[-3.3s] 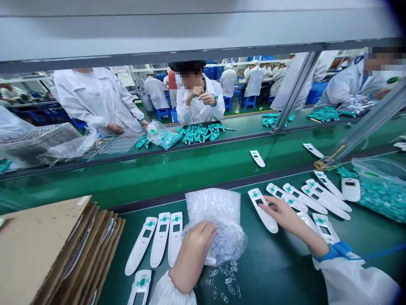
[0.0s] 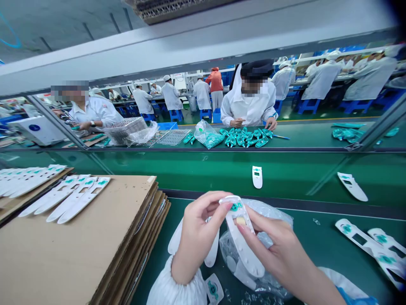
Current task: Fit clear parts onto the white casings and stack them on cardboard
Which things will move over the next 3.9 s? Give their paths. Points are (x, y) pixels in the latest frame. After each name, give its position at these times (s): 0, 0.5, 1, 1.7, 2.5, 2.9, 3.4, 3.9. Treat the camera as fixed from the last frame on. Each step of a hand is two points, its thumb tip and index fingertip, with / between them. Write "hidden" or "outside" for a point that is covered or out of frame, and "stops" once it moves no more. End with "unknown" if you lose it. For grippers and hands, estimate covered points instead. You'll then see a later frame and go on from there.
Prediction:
white casing with teal button: (242, 235) (162, 217) (95, 203) stops
white casing with teal button: (257, 177) (250, 180) (258, 175) (298, 206) (280, 222) (281, 209) (277, 211) (260, 223)
small clear plastic part: hidden hidden hidden hidden (257, 206) (258, 202) (248, 203) hidden
right hand: (240, 233)/(226, 206) (247, 171)/(249, 170) (254, 166)/(254, 167) (287, 183)/(276, 184) (266, 199)/(254, 188) (259, 205)/(263, 186) (255, 208)/(257, 191) (251, 217)/(242, 193)

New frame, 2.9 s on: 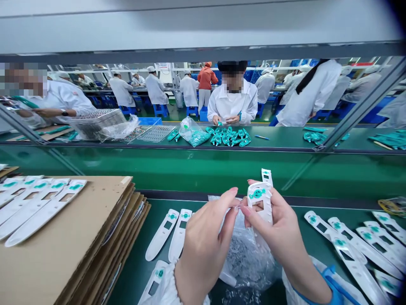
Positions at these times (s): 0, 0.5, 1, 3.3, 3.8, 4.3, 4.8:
white casing with teal button: (261, 212) (256, 213) (240, 227) (66, 217) stops
white casing with teal button: (267, 178) (267, 178) (267, 178) (220, 176) (298, 233) (255, 233) (242, 249)
small clear plastic part: (239, 203) (229, 204) hidden hidden hidden hidden hidden
small clear plastic part: hidden hidden hidden hidden hidden (230, 219) (223, 212)
left hand: (232, 212)/(237, 193) (221, 208)/(232, 207) (224, 209)/(233, 204) unknown
right hand: (241, 205)/(244, 186) (237, 208)/(239, 191) (233, 218)/(224, 193) (212, 164)/(212, 165) (274, 200)/(258, 192) (239, 198)/(227, 186) (228, 205)/(213, 195)

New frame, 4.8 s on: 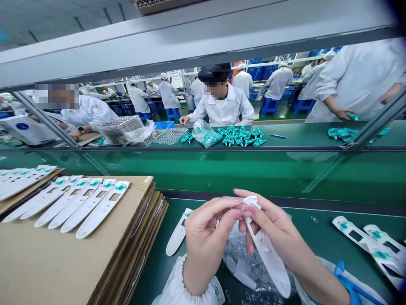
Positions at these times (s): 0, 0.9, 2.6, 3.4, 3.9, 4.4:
white casing with teal button: (266, 246) (255, 239) hidden outside stops
white casing with teal button: (360, 237) (360, 237) hidden hidden (293, 220) (263, 212)
small clear plastic part: hidden hidden hidden hidden (256, 248) (263, 217)
right hand: (247, 203)/(230, 194) (244, 218)/(241, 186) unknown

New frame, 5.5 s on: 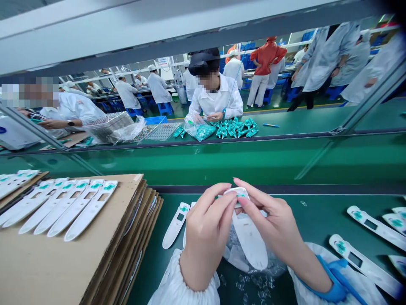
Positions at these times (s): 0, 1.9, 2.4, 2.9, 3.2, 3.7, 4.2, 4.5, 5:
white casing with teal button: (247, 228) outside outside stops
white casing with teal button: (363, 263) hidden hidden (317, 244) (294, 247) (260, 222) (251, 220) (246, 222) (248, 226)
small clear plastic part: hidden hidden hidden hidden (247, 224) (240, 206) (224, 194) hidden hidden
left hand: (230, 200)/(237, 194) outside (248, 259)/(248, 258) (242, 241)/(253, 228) (243, 219)/(223, 184) (236, 208)/(243, 195) (219, 200)/(232, 186) (223, 202)/(232, 198) (228, 203)/(236, 199)

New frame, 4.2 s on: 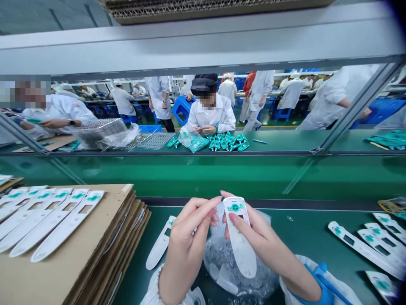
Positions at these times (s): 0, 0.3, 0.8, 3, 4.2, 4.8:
white casing with teal button: (240, 236) (237, 238) (238, 243) outside stops
white casing with teal button: (363, 247) (363, 247) (363, 247) (363, 247) (356, 304) outside
small clear plastic part: hidden hidden hidden hidden (267, 254) (271, 265)
left hand: (211, 214)/(224, 201) (215, 217)/(223, 213) (220, 218)/(227, 214) outside (266, 259)/(269, 254) (271, 268)/(274, 259)
right hand: (230, 212)/(221, 196) (224, 218)/(218, 197) (224, 222)/(215, 201) (311, 292)/(291, 263) (331, 270)/(321, 275) (279, 279)/(256, 246)

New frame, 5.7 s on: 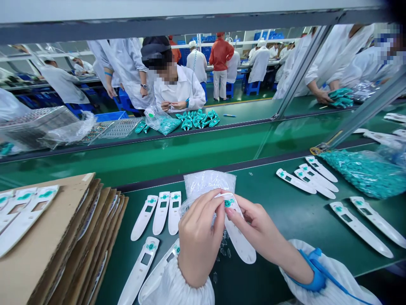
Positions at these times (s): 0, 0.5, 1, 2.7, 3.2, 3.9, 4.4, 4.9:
white casing with teal button: (237, 227) (238, 225) (236, 225) hidden hidden hidden outside outside
white casing with teal button: (140, 270) (140, 270) (140, 270) (140, 270) (140, 270) (140, 270) (131, 276) (124, 282)
white casing with teal button: (161, 269) (161, 269) (161, 269) (161, 269) (161, 269) (161, 269) (161, 265) (148, 268)
right hand: (226, 209)/(215, 197) (226, 209)/(215, 195) (224, 210)/(214, 195) (224, 272)/(211, 237) (276, 231)/(263, 213) (341, 204)/(354, 195) (289, 233)/(287, 201) (246, 280)/(237, 237)

